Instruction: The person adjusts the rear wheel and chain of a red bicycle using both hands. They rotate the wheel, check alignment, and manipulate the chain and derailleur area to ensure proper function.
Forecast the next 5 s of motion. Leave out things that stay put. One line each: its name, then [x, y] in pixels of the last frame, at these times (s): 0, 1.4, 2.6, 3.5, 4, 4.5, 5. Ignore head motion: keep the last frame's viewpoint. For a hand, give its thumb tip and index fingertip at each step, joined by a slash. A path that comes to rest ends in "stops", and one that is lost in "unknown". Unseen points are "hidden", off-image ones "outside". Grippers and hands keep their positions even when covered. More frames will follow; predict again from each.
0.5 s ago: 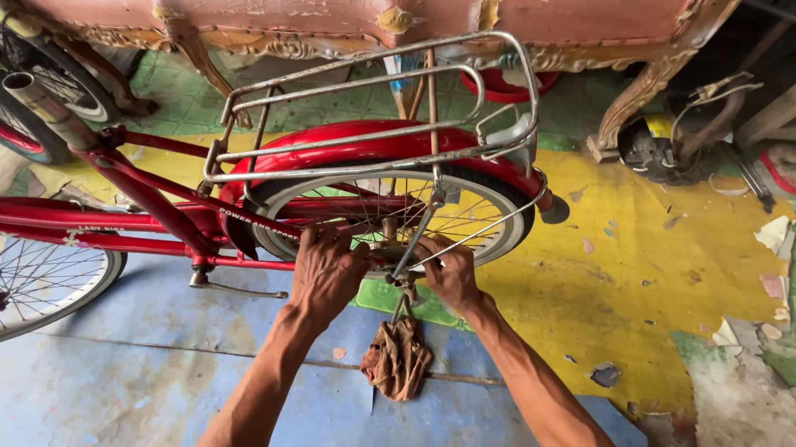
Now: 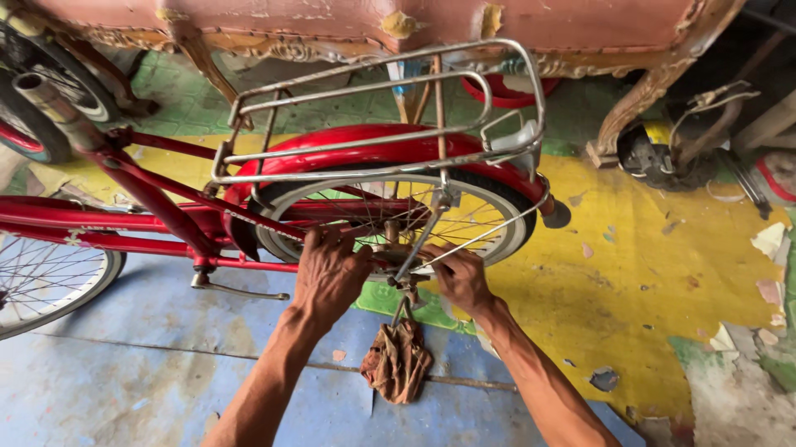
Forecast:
right hand: [429, 254]/[423, 243] [434, 251]/[423, 243] [430, 268]/[425, 262] [428, 263]/[422, 252] [429, 260]/[424, 252] [431, 261]/[426, 256] [432, 263]/[430, 255]

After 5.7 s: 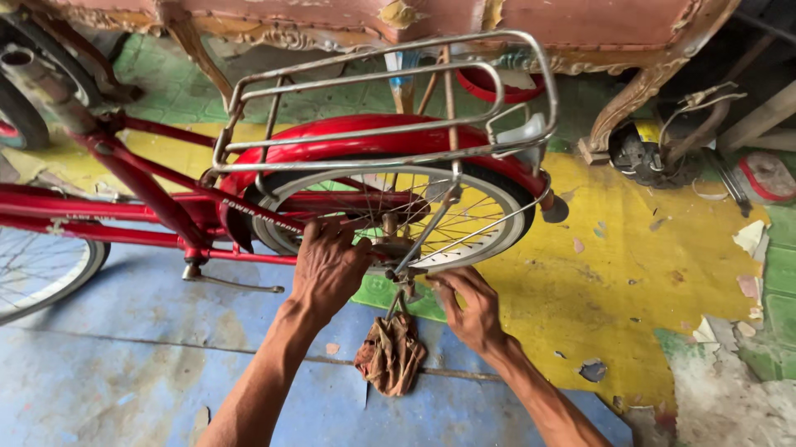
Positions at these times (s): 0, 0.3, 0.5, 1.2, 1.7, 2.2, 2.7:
red bicycle: [269, 202] [277, 202] [281, 204] [290, 201] [301, 213] [302, 212] [293, 200]
left hand: [367, 257]/[367, 251] [378, 256]/[373, 249] [375, 257]/[374, 250] [380, 255]/[385, 246] [391, 266]/[399, 257] [389, 268]/[398, 254] [388, 259]/[391, 248]
right hand: [440, 279]/[436, 272] [439, 243]/[430, 237] [442, 247]/[439, 256] [435, 240]/[444, 250] [445, 249]/[446, 246] [459, 263]/[458, 261] [432, 398]/[418, 371]

